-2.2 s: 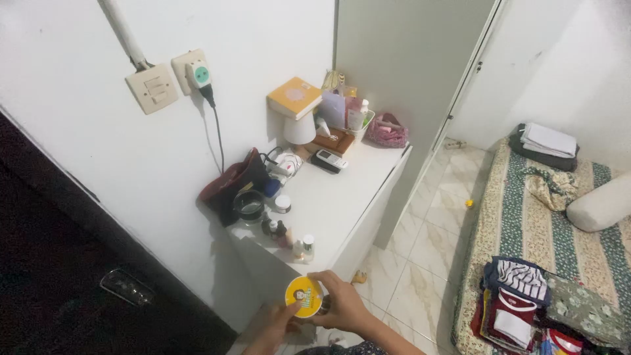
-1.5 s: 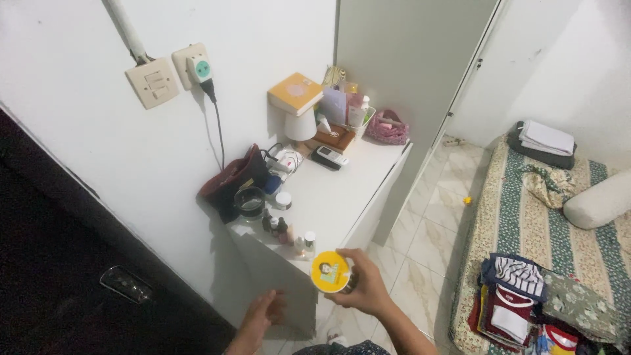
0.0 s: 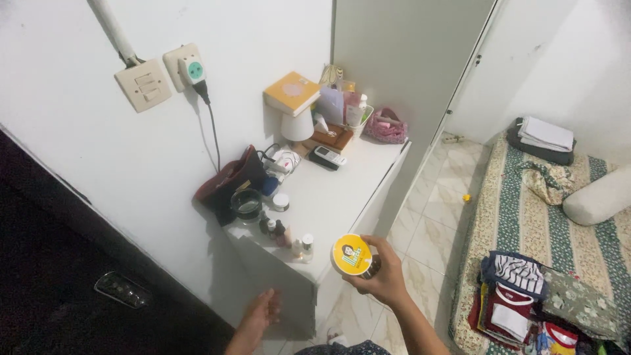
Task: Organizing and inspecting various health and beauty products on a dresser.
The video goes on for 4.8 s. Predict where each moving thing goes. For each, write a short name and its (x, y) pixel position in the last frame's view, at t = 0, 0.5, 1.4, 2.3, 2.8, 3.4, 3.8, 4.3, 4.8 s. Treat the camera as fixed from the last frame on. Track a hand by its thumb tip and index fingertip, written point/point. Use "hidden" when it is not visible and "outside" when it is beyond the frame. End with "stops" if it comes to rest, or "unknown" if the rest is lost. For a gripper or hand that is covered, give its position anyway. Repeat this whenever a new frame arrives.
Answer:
jar with yellow lid: (352, 255) (353, 254) (355, 254) (350, 225) (341, 194) (302, 205) stops
dark striped cloth: (373, 266) (374, 266) (376, 266) (368, 236) (354, 210) (318, 221) stops
left hand: (270, 292)/(281, 294) (269, 293)/(280, 296) (272, 292)/(278, 296) (264, 286)/(274, 287) (263, 273)/(270, 272) stops
right hand: (348, 277)/(362, 238) (348, 275)/(364, 238) (351, 276)/(365, 238) (344, 245)/(359, 209) (336, 209)/(350, 183) (303, 219)/(308, 193) (299, 220)/(305, 195) stops

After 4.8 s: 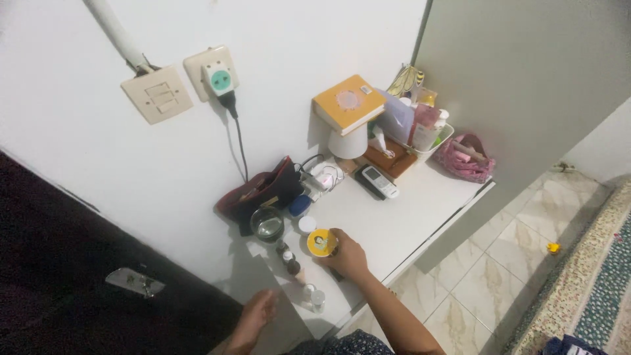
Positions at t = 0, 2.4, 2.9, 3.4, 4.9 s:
small yellow bottle with green cap: hidden hidden hidden (475, 130) outside
dark striped cloth: (336, 269) hidden hidden (483, 153) hidden
right hand: (317, 261)/(332, 230) (430, 141)/(429, 141) (438, 137)/(439, 131) (492, 125)/(499, 107) outside

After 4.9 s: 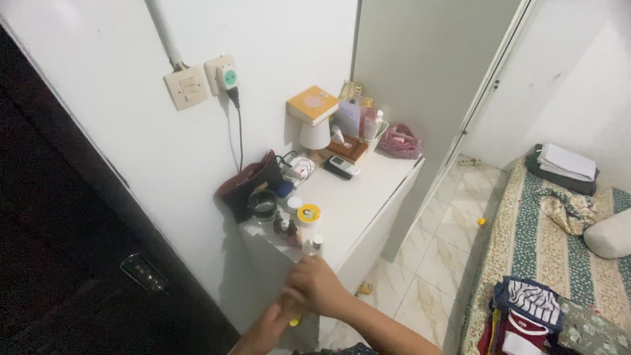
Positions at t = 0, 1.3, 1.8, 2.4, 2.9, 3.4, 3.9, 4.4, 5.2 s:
small yellow bottle with green cap: (295, 316) (292, 308) (274, 301) (294, 321) (290, 300) (282, 280) (290, 289) (285, 296) (301, 291)
dark striped cloth: hidden (301, 277) (282, 283) (289, 288) (307, 268) (275, 289) (304, 294) (303, 299) (317, 305)
left hand: (292, 303)/(298, 298) (284, 320)/(293, 316) (270, 303)/(277, 293) (289, 326)/(277, 318) (282, 314)/(291, 303) (276, 303)/(285, 287) (286, 311)/(290, 288) (286, 311)/(281, 299) (297, 311)/(289, 290)
right hand: (285, 290)/(292, 290) (301, 275)/(298, 261) (296, 303)/(280, 275) (290, 288)/(292, 289) (313, 258)/(310, 263) (286, 311)/(276, 298) (305, 278)/(292, 262) (291, 313)/(285, 288) (298, 316)/(301, 305)

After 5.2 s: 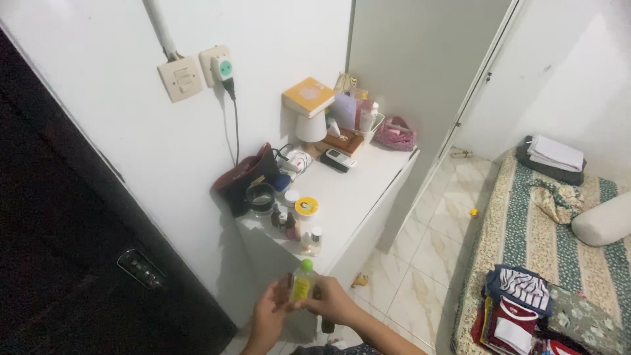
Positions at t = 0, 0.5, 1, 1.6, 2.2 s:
small yellow bottle with green cap: (302, 283) (300, 284) (306, 289) (306, 293) (315, 286)
dark striped cloth: (318, 296) (319, 287) (331, 280) (332, 283) (344, 279)
left hand: (298, 302)/(290, 282) (298, 305)/(293, 293) (297, 311)/(294, 291) (297, 312)/(296, 296) (303, 311)/(302, 292)
right hand: (300, 307)/(302, 296) (299, 307)/(308, 291) (315, 287)/(316, 270) (317, 291)/(317, 284) (327, 284)/(324, 276)

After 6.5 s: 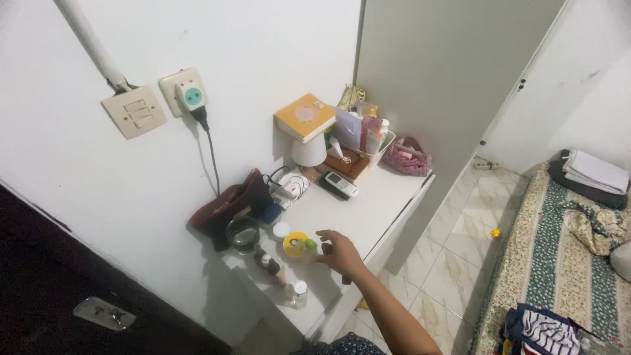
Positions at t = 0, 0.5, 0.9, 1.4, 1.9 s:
dark striped cloth: (329, 251) (344, 262) (352, 285) (370, 310) (376, 286)
right hand: (318, 260)/(319, 234) (336, 273)/(336, 249) (348, 288)/(355, 274) (370, 304)/(378, 310) (380, 274)/(379, 277)

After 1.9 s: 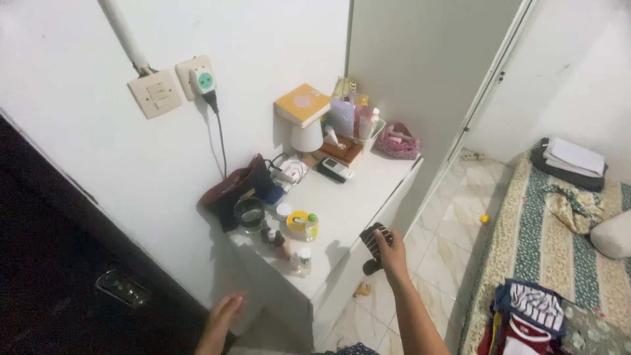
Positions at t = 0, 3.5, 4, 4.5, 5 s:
clear bottle with orange cap: (366, 127) (362, 128) (373, 112) (397, 120) (292, 257)
dark striped cloth: (375, 244) (370, 141) (383, 122) (411, 120) (311, 235)
right hand: (378, 233)/(378, 236) (361, 125)/(367, 123) (374, 107)/(381, 104) (397, 121)/(403, 111) (301, 244)/(295, 235)

